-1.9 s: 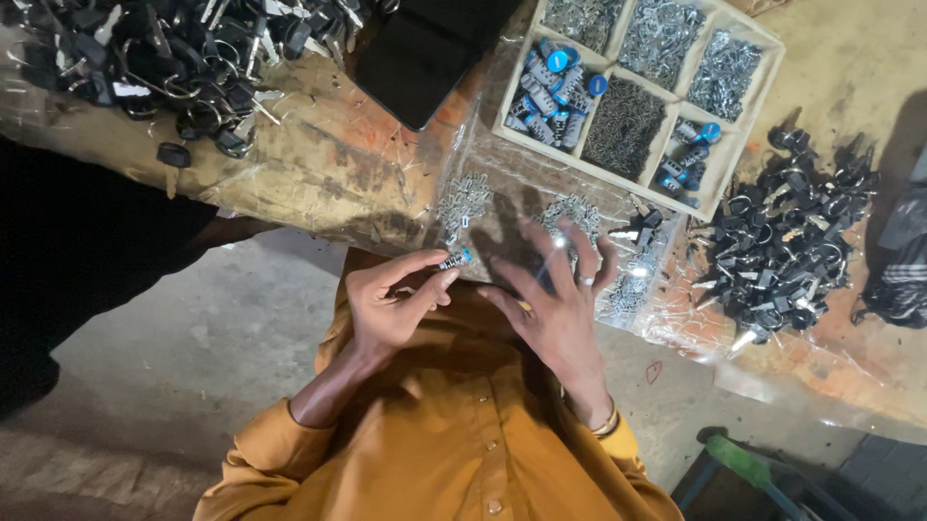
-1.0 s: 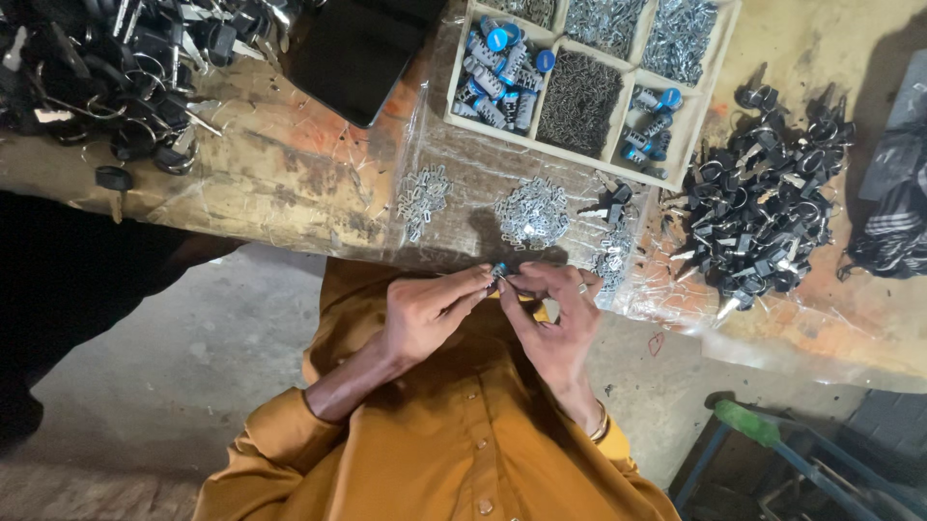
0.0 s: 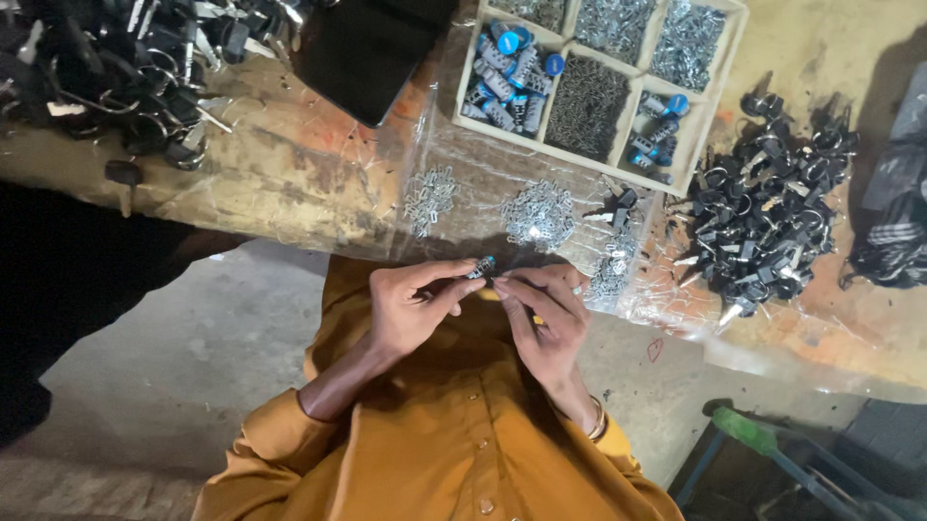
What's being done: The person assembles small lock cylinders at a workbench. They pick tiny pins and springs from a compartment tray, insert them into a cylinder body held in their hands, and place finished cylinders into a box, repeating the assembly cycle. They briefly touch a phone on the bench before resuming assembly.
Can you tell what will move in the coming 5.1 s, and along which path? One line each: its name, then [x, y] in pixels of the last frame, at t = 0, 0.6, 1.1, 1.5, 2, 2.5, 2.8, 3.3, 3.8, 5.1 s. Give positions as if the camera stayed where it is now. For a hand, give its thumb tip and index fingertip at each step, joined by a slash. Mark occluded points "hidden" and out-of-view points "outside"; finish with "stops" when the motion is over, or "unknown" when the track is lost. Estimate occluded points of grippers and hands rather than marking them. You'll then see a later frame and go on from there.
blue-capped lock cylinder: [481, 268] [482, 266] [429, 255] [461, 268] [496, 277] [521, 306] [508, 298] [494, 280] stops
left hand: [471, 285]/[470, 262] [466, 284]/[471, 266] [412, 273]/[410, 257] [450, 284]/[447, 266] [482, 293]/[486, 272] [487, 326]/[507, 313] [496, 312]/[495, 296] [478, 291]/[479, 278] stops
right hand: [501, 291]/[503, 280] [491, 286]/[498, 274] [464, 248]/[479, 221] [507, 298]/[496, 281] [509, 287]/[520, 279] [526, 324]/[533, 315] [573, 297]/[591, 274] [543, 316]/[548, 310] [512, 293]/[527, 280] [548, 315]/[549, 306]

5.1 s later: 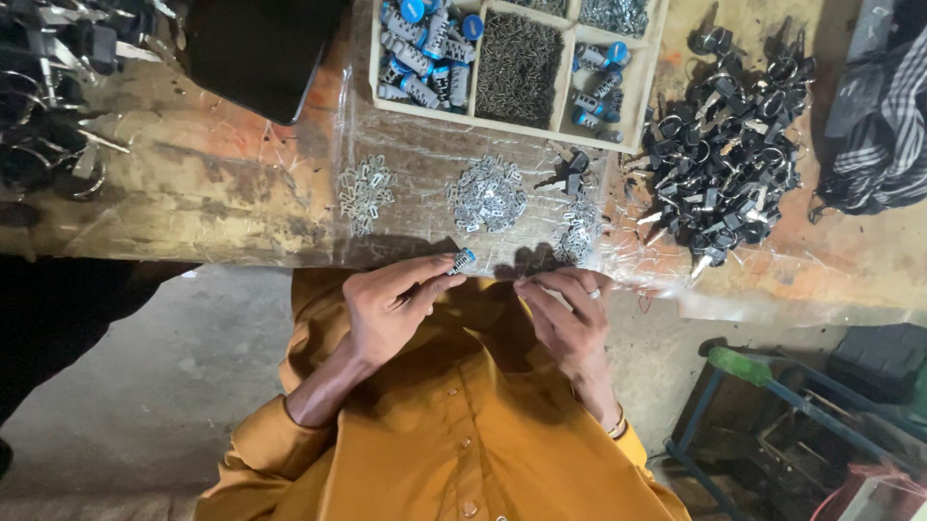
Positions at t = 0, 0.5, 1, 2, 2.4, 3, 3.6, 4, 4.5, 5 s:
blue-capped lock cylinder: [461, 262] [467, 260] [480, 283] [461, 272] [458, 273] [458, 281] [457, 281] [432, 270] [454, 288] [453, 294]
bunch of black-headed keys: [568, 172] [568, 172] [568, 172] [529, 263] [530, 272] [496, 276] [498, 281] [560, 251] [499, 272] [499, 287]
left hand: [446, 276]/[444, 261] [453, 277]/[453, 262] [464, 297]/[466, 284] [455, 274]/[456, 262] [456, 279]/[452, 263] [459, 289]/[453, 271] [453, 290]/[450, 272] [431, 279]/[427, 263] [446, 293]/[449, 273] [453, 298]/[400, 292]
right hand: [521, 291]/[520, 282] [476, 281]/[499, 260] [474, 297]/[485, 270] [520, 272]/[539, 239] [507, 278]/[535, 263] [485, 279]/[512, 279] [482, 283]/[481, 264] [544, 266]/[532, 252] [469, 301]/[467, 274] [474, 304]/[470, 286]

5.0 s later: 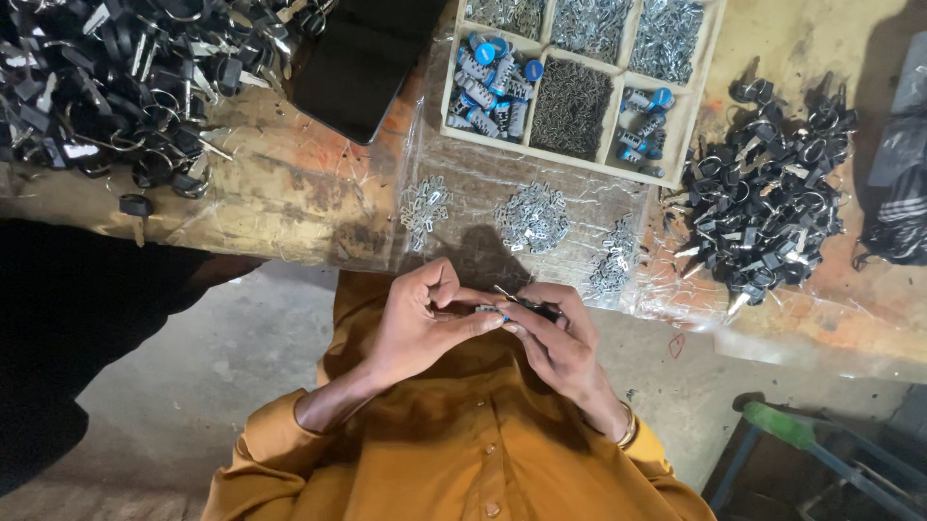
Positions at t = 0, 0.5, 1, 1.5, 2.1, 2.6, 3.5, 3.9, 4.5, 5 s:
blue-capped lock cylinder: hidden hidden hidden hidden hidden hidden hidden hidden [567, 129] [567, 107]
left hand: [491, 315]/[442, 304] [475, 303]/[425, 294] [473, 295]/[438, 289] [411, 69]/outside [417, 68]/outside [408, 69]/outside [584, 123]/[602, 113] [606, 127]/[618, 127] [561, 142]/[564, 118] [559, 120]/[572, 88]
right hand: [509, 323]/[507, 304] [541, 310]/[540, 301] [553, 334]/[528, 316] outside [694, 193]/[710, 163] [719, 196]/[729, 189] [704, 221]/[730, 218] [738, 222]/[758, 224] [627, 213]/[647, 213] [609, 198]/[616, 179]

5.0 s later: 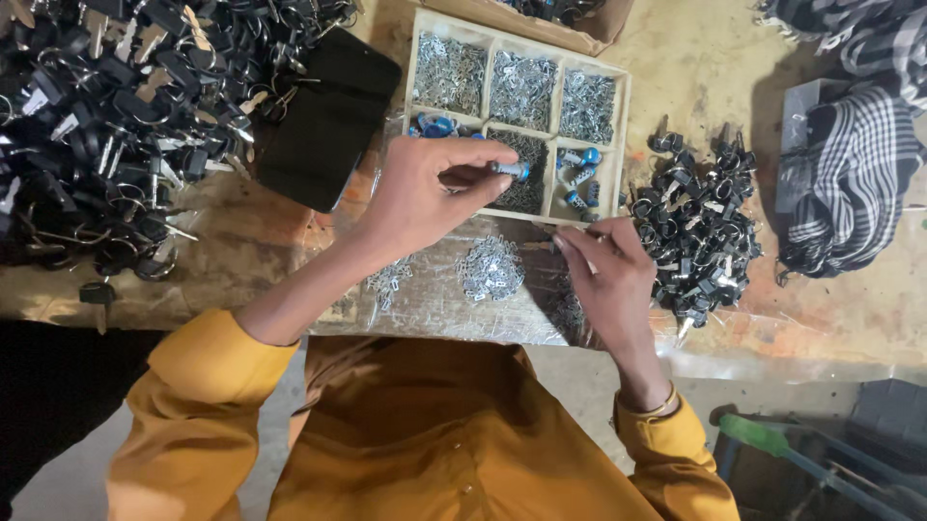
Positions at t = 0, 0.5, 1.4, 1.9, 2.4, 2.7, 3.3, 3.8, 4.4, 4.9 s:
left hand: [504, 181]/[512, 153] [497, 180]/[500, 155] [501, 194]/[499, 165] [500, 195]/[498, 170] stops
right hand: [559, 242]/[562, 225] [526, 181]/[532, 169] [527, 181]/[524, 170] [527, 183]/[528, 168] [524, 185]/[517, 174] [517, 189]/[512, 176] [524, 184]/[523, 159] [529, 170]/[535, 161] [524, 179]/[517, 161] [533, 173]/[538, 157]

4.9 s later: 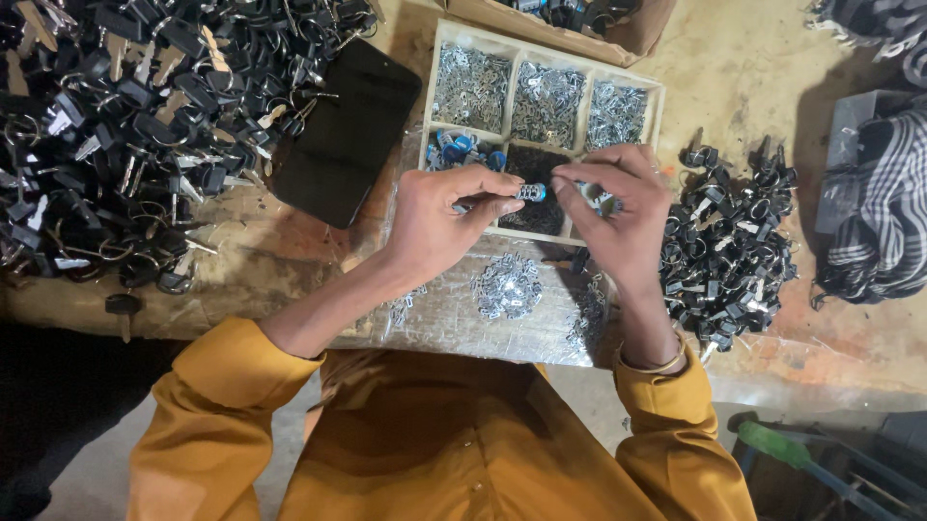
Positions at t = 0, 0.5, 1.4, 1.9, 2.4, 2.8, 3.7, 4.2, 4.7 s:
blue-capped lock cylinder: [530, 191] [529, 195] [532, 196] [529, 199] [531, 191] [518, 228] [470, 345] [479, 341] [414, 330]
left hand: [514, 204]/[514, 188] [516, 207]/[515, 189] [514, 207]/[516, 192] [514, 206]/[518, 193] [517, 202]/[519, 185] [498, 237]/[496, 221] [460, 357]/[455, 338] [460, 355]/[461, 340] [406, 349]/[398, 331]
right hand: [556, 187]/[561, 171] [546, 197]/[541, 182] [550, 196]/[544, 181] [546, 203]/[537, 185] [594, 253]/[595, 239] [569, 317]/[585, 299] [519, 362]/[521, 355] [488, 352]/[493, 333] [449, 325]/[457, 296]

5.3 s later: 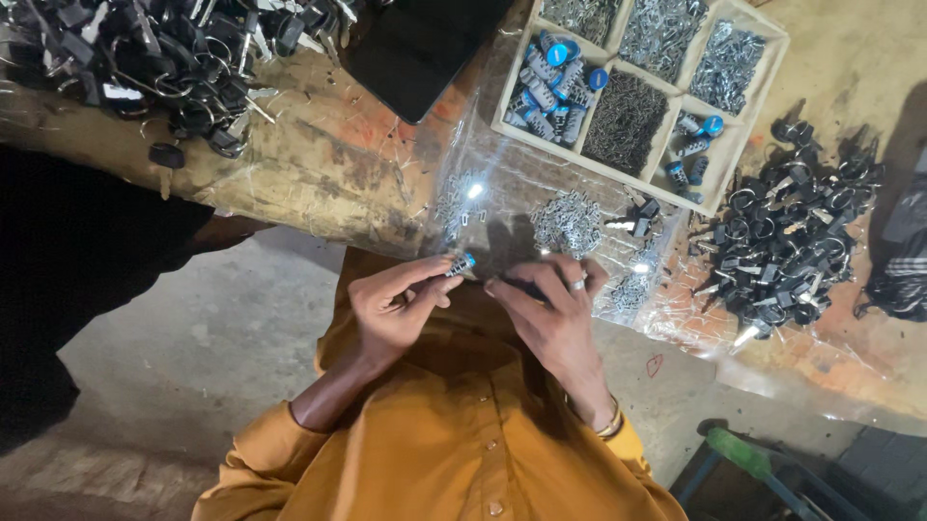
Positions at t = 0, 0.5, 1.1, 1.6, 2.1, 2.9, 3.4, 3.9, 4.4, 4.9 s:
blue-capped lock cylinder: [461, 265] [483, 270] [456, 264] [483, 275] [498, 278] [498, 286] [498, 282] [509, 278] [508, 284] [503, 278]
left hand: [447, 281]/[446, 260] [467, 285]/[470, 267] [440, 281]/[440, 264] [470, 289]/[468, 272] [483, 289]/[485, 270] [484, 299]/[483, 281] [484, 295]/[483, 275] [494, 290]/[493, 271] stops
right hand: [491, 296]/[494, 278] [505, 282]/[509, 272] [482, 276]/[494, 243] [512, 295]/[514, 283] [512, 293]/[530, 282] [579, 302]/[619, 274] [558, 322]/[563, 310] [522, 296]/[533, 293] [517, 298]/[530, 271] [528, 309]/[535, 302]

